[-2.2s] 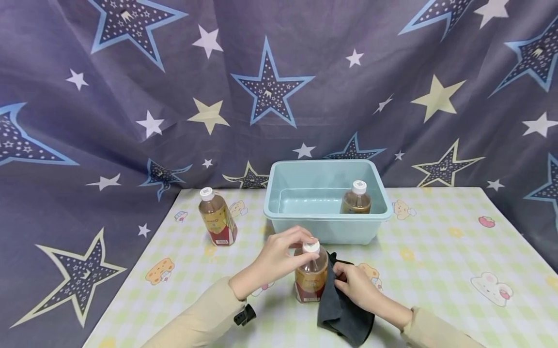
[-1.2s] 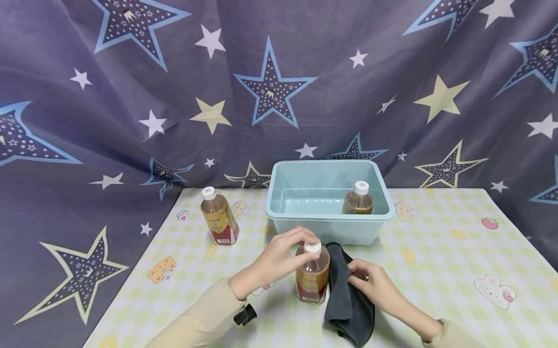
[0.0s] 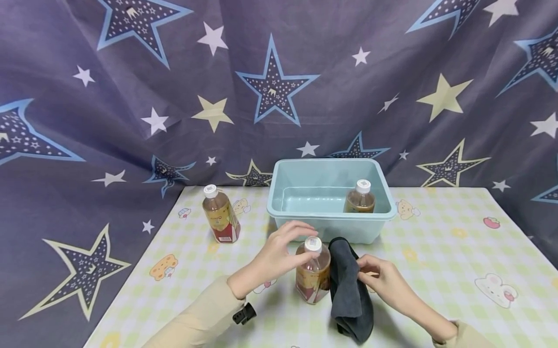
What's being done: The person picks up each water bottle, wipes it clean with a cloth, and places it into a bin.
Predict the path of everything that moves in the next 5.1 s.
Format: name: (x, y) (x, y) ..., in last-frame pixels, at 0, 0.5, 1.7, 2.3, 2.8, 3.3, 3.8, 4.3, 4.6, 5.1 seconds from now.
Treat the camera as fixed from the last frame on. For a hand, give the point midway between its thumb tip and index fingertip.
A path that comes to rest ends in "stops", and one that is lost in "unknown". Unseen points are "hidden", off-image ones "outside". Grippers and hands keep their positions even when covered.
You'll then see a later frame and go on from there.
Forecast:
dark gray cloth: (350, 291) (350, 288) (345, 274) (345, 277) (347, 287) (348, 295) (349, 303) (348, 299) (346, 289) (343, 280)
right hand: (345, 269) (346, 267) (338, 254) (334, 255) (334, 263) (333, 271) (332, 276) (332, 272) (333, 266) (333, 258)

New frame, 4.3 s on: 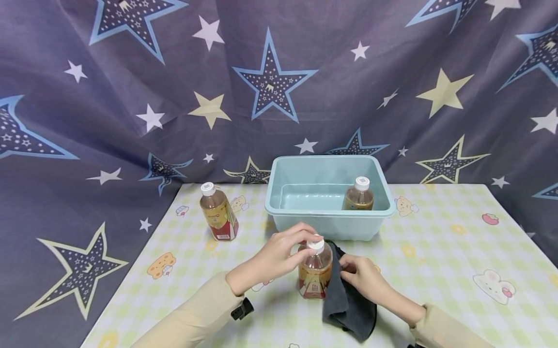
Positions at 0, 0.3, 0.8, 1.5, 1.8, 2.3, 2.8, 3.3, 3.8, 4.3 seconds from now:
dark gray cloth: (346, 297) (344, 287) (342, 279) (341, 278) (344, 284) (345, 292) (347, 299) (347, 296) (349, 288) (350, 285)
right hand: (330, 270) (332, 264) (331, 256) (332, 258) (331, 262) (330, 267) (329, 271) (332, 268) (337, 265) (344, 263)

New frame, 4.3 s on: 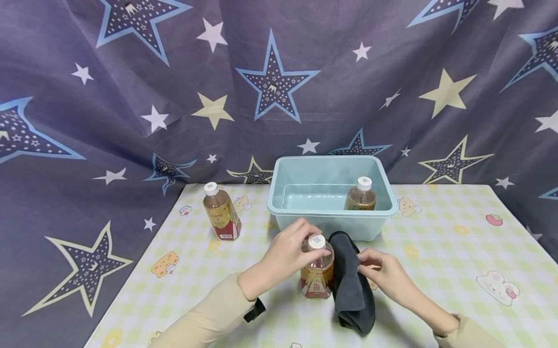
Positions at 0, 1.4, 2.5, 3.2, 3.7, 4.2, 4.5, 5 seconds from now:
dark gray cloth: (352, 284) (357, 283) (355, 275) (349, 273) (348, 275) (346, 281) (346, 285) (350, 294)
right hand: (346, 262) (352, 262) (349, 254) (339, 253) (338, 256) (338, 259) (339, 263) (338, 272)

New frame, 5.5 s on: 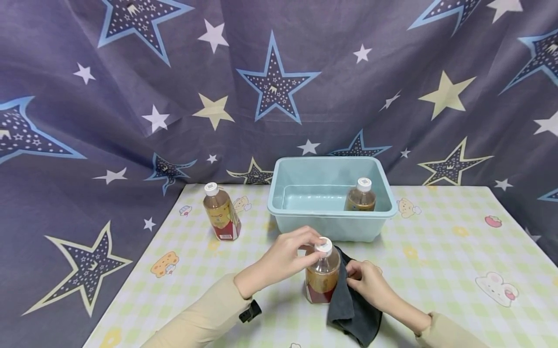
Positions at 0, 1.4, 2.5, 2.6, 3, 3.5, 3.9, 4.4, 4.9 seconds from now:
dark gray cloth: (350, 303) (348, 281) (351, 297) (352, 298) (352, 303) (349, 290) (347, 285) (347, 283) (349, 288)
right hand: (336, 278) (338, 258) (337, 271) (336, 273) (336, 275) (339, 266) (338, 260) (338, 260) (339, 265)

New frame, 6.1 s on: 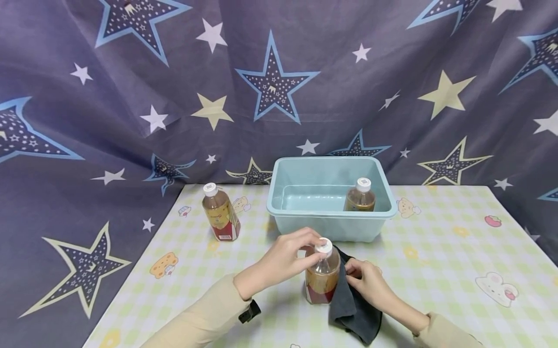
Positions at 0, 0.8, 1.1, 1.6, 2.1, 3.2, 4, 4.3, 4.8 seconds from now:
dark gray cloth: (351, 303) (357, 291) (357, 289) (358, 288) (358, 288) (357, 285) (350, 278) (349, 280) (351, 291)
right hand: (335, 274) (351, 269) (353, 269) (355, 269) (354, 268) (352, 264) (344, 256) (341, 259) (339, 268)

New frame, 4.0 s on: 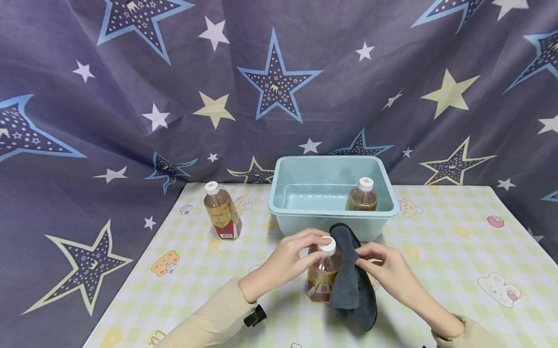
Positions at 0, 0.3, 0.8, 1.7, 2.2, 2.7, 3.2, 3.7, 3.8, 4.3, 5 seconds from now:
dark gray cloth: (352, 277) (351, 280) (353, 291) (354, 304) (354, 301) (350, 289) (350, 284) (352, 288) (353, 289) (354, 297) (354, 301)
right hand: (346, 256) (343, 259) (341, 268) (340, 277) (339, 273) (341, 265) (343, 261) (341, 265) (341, 266) (340, 273) (340, 275)

